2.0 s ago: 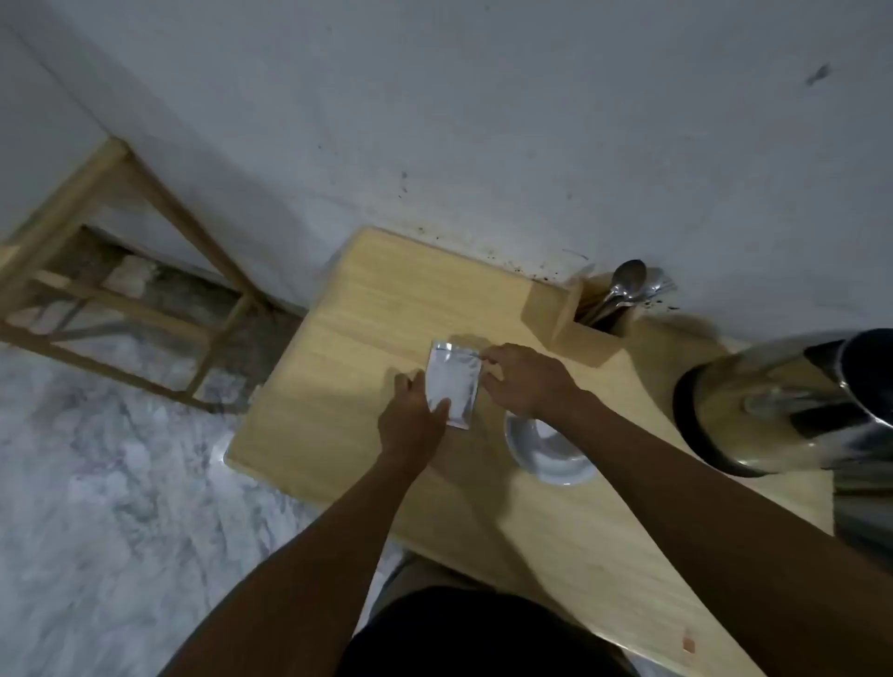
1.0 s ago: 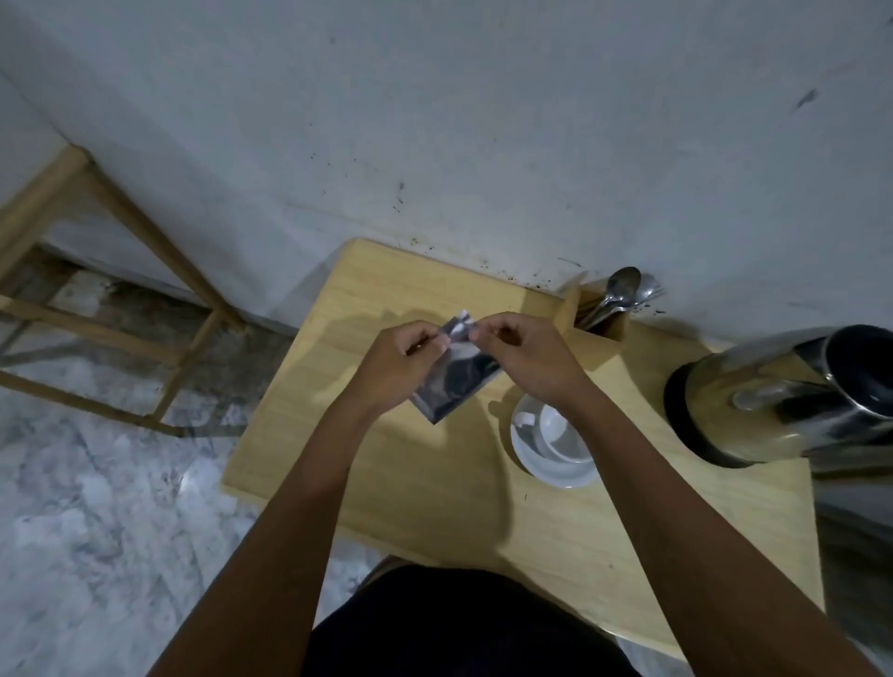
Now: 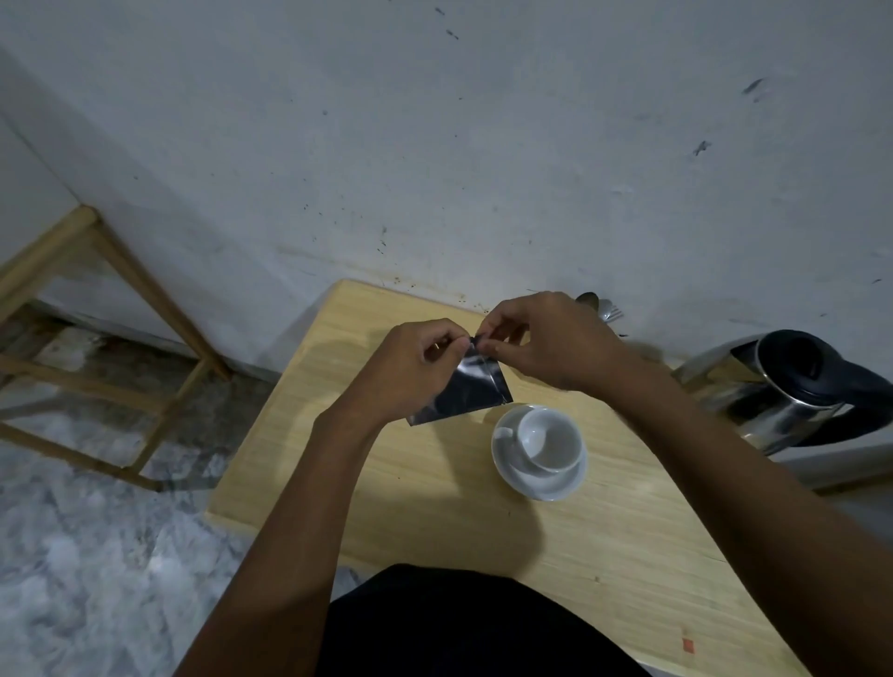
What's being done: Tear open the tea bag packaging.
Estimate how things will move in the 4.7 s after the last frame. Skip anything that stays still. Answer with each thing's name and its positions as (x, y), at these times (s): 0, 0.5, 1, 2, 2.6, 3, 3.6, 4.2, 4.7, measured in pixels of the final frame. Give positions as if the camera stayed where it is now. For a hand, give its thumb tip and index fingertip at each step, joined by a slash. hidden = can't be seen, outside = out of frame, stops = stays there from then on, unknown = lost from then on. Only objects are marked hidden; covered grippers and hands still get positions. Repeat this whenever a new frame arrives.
silver foil tea sachet: (465, 385) (467, 382) (470, 384) (478, 380) (474, 386) (477, 382) (493, 383) (485, 378) (475, 394)
left hand: (464, 339)/(474, 350) (471, 331)/(480, 346) (470, 320)/(479, 341) (478, 321)/(492, 341) (479, 320)/(499, 341) (477, 322)/(493, 349) (495, 337)/(513, 357) (482, 328)/(501, 335) (491, 332)/(496, 355)
right hand: (474, 343)/(478, 342) (479, 333)/(482, 335) (492, 332)/(495, 336) (487, 335)/(486, 327) (492, 334)/(491, 330) (495, 320)/(493, 317) (511, 355)/(507, 343) (499, 331)/(500, 329) (516, 339)/(507, 345)

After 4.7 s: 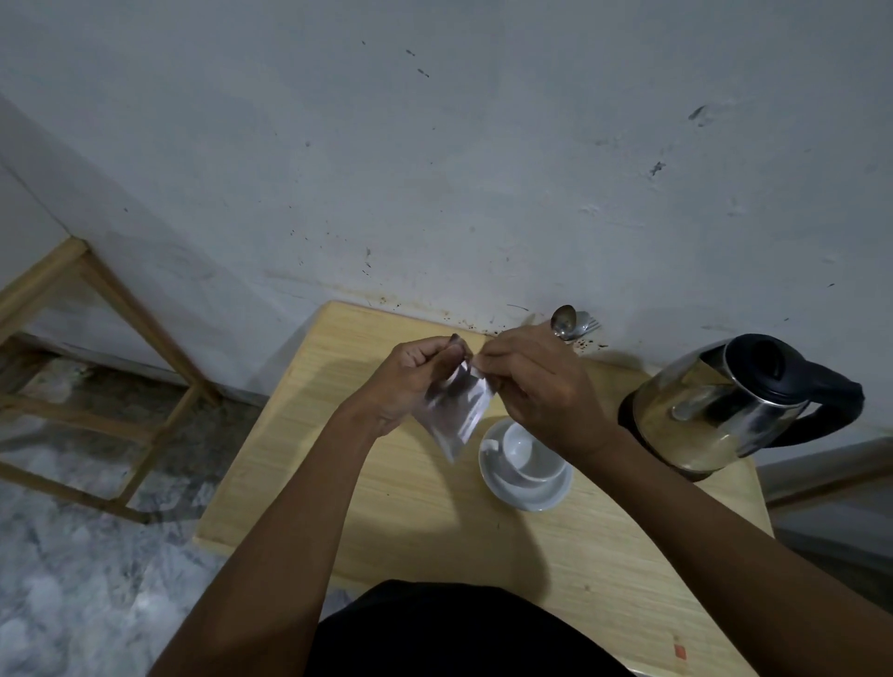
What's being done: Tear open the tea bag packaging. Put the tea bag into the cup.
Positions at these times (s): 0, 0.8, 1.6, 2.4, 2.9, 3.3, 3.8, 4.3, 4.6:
silver foil tea sachet: (455, 403) (422, 397) (402, 415) (538, 443) (592, 453) (583, 439) (564, 432) (547, 435) (548, 425)
narrow silver foil strip: hidden (494, 418) (425, 444) stops
left hand: (468, 344)/(474, 366) (417, 350)/(432, 355) (389, 376)/(404, 373) (535, 411)/(505, 440) (544, 416)/(541, 433) (497, 450)/(490, 438) (491, 445)/(492, 438) (515, 434)/(512, 406) (517, 422)/(518, 422)
right hand: (490, 349)/(483, 355) (502, 386)/(495, 390) (450, 401)/(433, 403) (517, 505)/(556, 449) (602, 480)/(607, 479) (597, 464)/(600, 456) (595, 441)/(592, 442) (578, 441)/(579, 436) (575, 431)/(574, 423)

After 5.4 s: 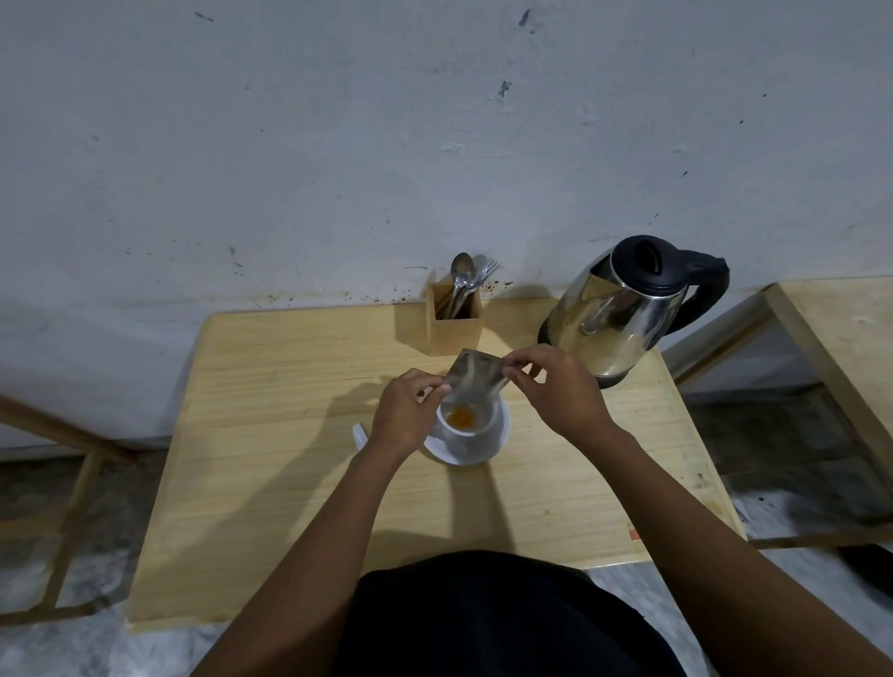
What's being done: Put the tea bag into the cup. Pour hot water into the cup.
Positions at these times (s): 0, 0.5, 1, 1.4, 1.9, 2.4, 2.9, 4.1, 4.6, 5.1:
silver foil tea sachet: (474, 378) (472, 372) (468, 375) (470, 371) (473, 373) (472, 386) (485, 366) (376, 440) (370, 434) (368, 437)
left hand: (444, 386)/(447, 384) (442, 383)/(448, 382) (436, 382)/(441, 379) (441, 381)/(444, 379) (445, 381)/(448, 378) (444, 382)/(449, 382) (421, 364)/(424, 370) (386, 446)/(370, 414) (383, 449)/(373, 421) (437, 406)/(434, 409)
right hand: (506, 371)/(500, 364) (500, 367)/(499, 367) (499, 364)/(500, 362) (499, 359)/(499, 360) (504, 359)/(503, 363) (501, 368)/(499, 369) (519, 378)/(519, 375) (446, 436)/(471, 377) (444, 436)/(466, 380) (526, 382)/(530, 360)

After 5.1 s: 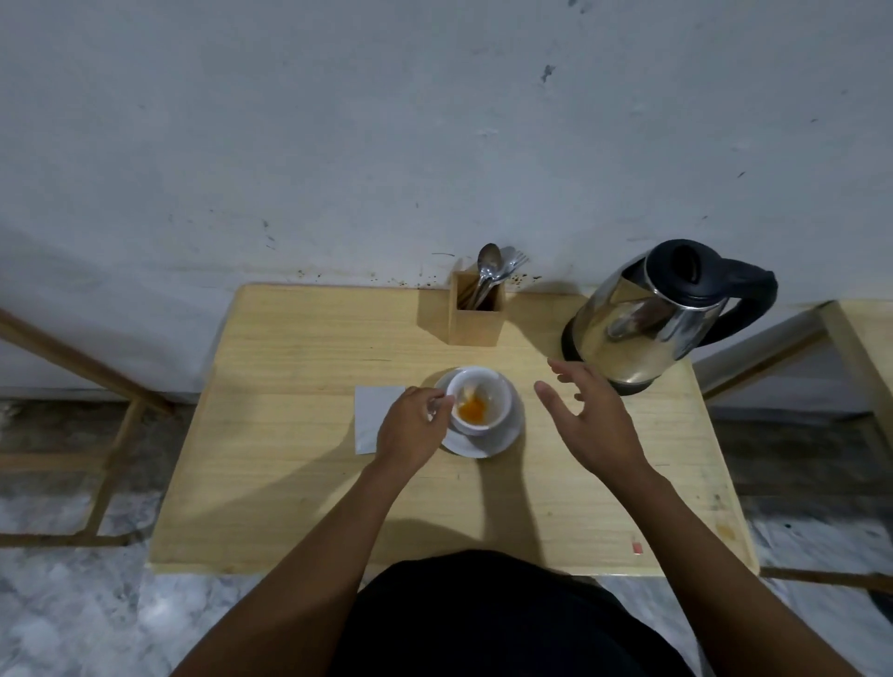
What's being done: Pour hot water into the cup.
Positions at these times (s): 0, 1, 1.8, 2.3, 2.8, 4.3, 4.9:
steel electric kettle with black lid: (653, 315) (645, 319) (639, 320) (630, 329) (613, 364) (626, 397) (631, 397)
left hand: (449, 396)/(447, 398) (446, 400)/(454, 416) stops
right hand: (540, 383)/(548, 360) (723, 266)/(729, 269) (721, 274)/(739, 304) (691, 284)/(719, 298) (613, 316)/(673, 314) (582, 344)/(653, 339) (588, 344)/(660, 337)

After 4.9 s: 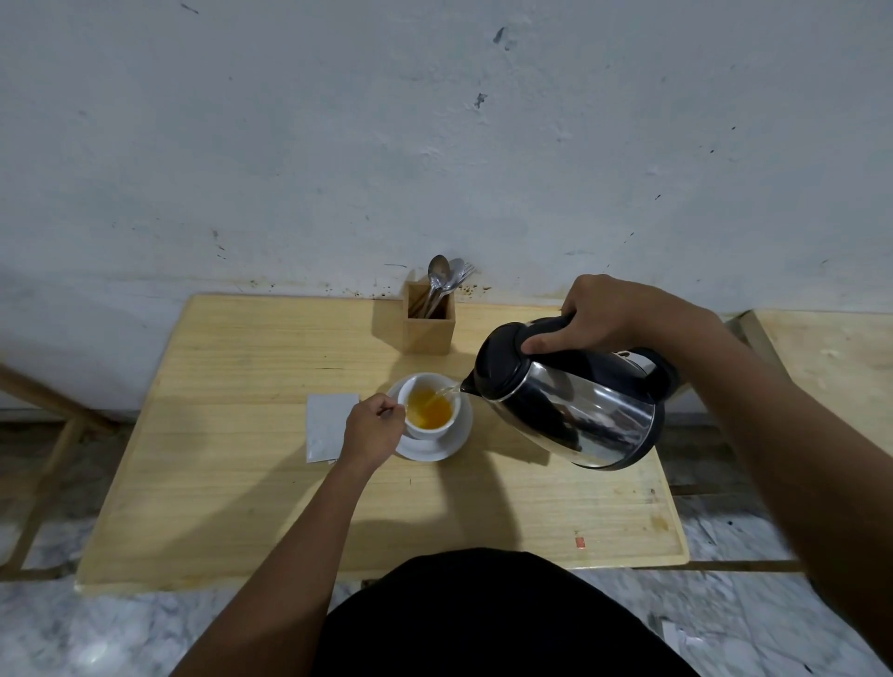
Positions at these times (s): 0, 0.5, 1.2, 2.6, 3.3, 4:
steel electric kettle with black lid: (567, 396) (569, 390) (571, 390) (555, 393) (573, 332) (572, 316)
right hand: (520, 345)/(586, 339) (524, 338)/(587, 336) (523, 338)/(588, 333) (541, 341)/(604, 346) (647, 276)/(659, 317) (654, 253)/(656, 295)

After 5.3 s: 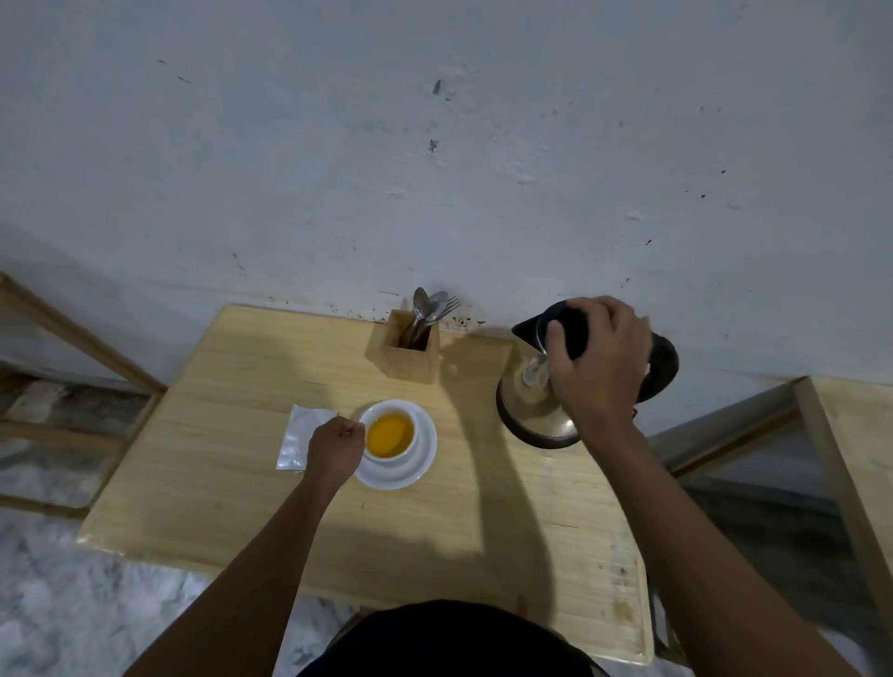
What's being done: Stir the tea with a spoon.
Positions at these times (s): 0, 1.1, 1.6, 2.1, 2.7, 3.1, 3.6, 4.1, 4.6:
steel electric kettle with black lid: (558, 374) (582, 370) stops
metal spoon: (420, 311) (411, 311) (418, 295) (449, 404) (429, 432) (412, 443) (388, 432) stops
left hand: (357, 427)/(358, 449) (355, 423)/(356, 432) (356, 425)/(354, 436) (356, 424)/(356, 437) (355, 424)/(356, 436) (356, 426)/(354, 440) (357, 425)/(353, 438) (355, 425)/(362, 432) (356, 425)/(364, 431)
right hand: (558, 324)/(571, 307) (413, 300)/(416, 310) (432, 276)/(435, 272) (429, 393)/(426, 389) (426, 448)/(419, 439) (426, 456)/(427, 457) (388, 418)/(401, 429) stops

